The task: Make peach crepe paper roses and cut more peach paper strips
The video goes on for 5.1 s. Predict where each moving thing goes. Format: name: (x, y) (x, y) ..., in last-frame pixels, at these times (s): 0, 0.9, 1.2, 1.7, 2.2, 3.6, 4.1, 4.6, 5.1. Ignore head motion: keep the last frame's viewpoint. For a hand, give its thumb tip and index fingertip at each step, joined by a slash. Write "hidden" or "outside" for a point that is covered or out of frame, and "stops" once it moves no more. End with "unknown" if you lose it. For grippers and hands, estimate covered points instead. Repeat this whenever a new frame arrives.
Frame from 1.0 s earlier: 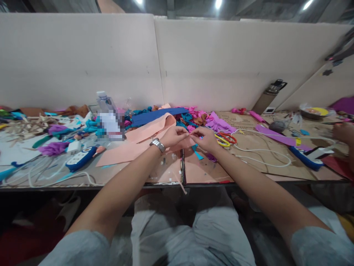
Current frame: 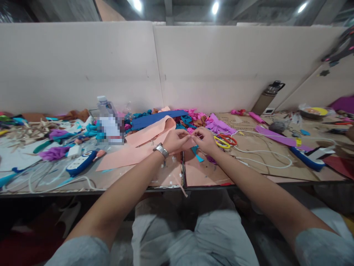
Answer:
left hand: (191, 136)/(191, 137) (189, 135)/(189, 139) (190, 137)/(189, 140) (189, 136)/(188, 140) (191, 137)/(190, 139) (190, 139)/(189, 141) (190, 137)/(190, 139) (185, 133)/(185, 135) (187, 134)/(188, 136)

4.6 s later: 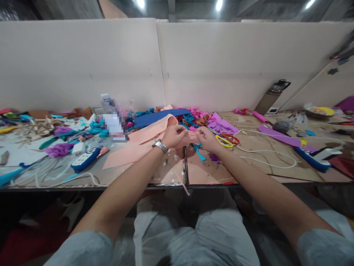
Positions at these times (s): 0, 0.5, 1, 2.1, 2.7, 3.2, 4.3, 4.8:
peach crepe paper strip (rose): (190, 139) (190, 140) (190, 140) (187, 144) (187, 146) (187, 146) (189, 145) (191, 145)
left hand: (187, 131)/(188, 133) (190, 132)/(190, 134) (189, 133)/(189, 136) (193, 137)/(188, 142) (192, 134)/(187, 141) (193, 136)/(188, 140) (193, 136)/(191, 139) (195, 137)/(192, 140)

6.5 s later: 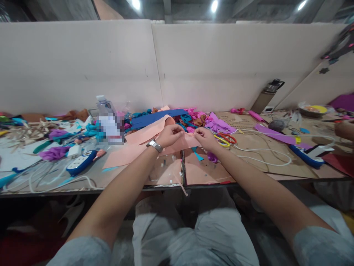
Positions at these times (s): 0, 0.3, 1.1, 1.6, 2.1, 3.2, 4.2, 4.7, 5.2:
left hand: (184, 132)/(184, 133) (182, 132)/(182, 131) (190, 137)/(188, 140) (190, 138)/(186, 141) (187, 138)/(186, 140) (187, 139)/(186, 138) (189, 138)/(187, 141) (186, 137)/(182, 141) (178, 132)/(178, 133)
right hand: (195, 135)/(196, 136) (196, 135)/(196, 136) (191, 138)/(193, 139) (192, 136)/(193, 138) (190, 138)/(190, 139) (189, 139)/(188, 139) (190, 140)/(188, 139) (190, 138)/(191, 138) (193, 135)/(193, 135)

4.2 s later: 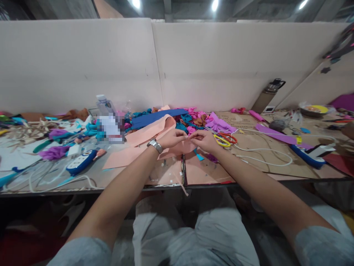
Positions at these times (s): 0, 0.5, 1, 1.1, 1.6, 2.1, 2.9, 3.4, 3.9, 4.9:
left hand: (189, 138)/(187, 141) (186, 136)/(183, 141) (178, 132)/(179, 133) (179, 131)/(180, 133) (188, 138)/(184, 143) (189, 139)/(184, 142) (190, 140)/(188, 142) stops

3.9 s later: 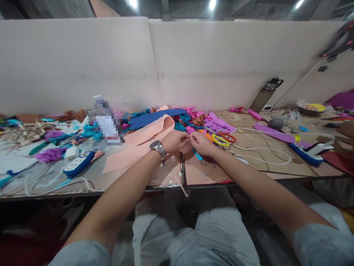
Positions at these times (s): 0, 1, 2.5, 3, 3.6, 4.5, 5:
peach crepe paper strip (rose): (186, 146) (186, 147) (187, 141) (187, 144) (181, 136) (187, 144) (186, 144)
left hand: (189, 140)/(187, 141) (189, 140)/(187, 141) (182, 136)/(183, 137) (185, 139)/(185, 141) (165, 131)/(165, 132) (187, 139)/(185, 141) (186, 140)/(186, 140)
right hand: (190, 139)/(191, 142) (190, 139)/(190, 141) (192, 137)/(191, 138) (188, 139)/(187, 141) (197, 131)/(196, 133) (188, 139)/(188, 141) (189, 139)/(188, 139)

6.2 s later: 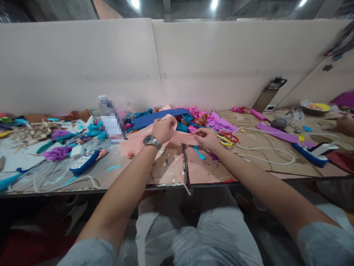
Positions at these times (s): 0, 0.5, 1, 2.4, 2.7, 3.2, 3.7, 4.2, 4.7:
peach crepe paper strip (rose): (183, 138) (189, 140) (189, 141) stops
left hand: (171, 128)/(176, 126) (185, 137)/(188, 135) (184, 138)/(186, 137) (189, 136)/(190, 134) stops

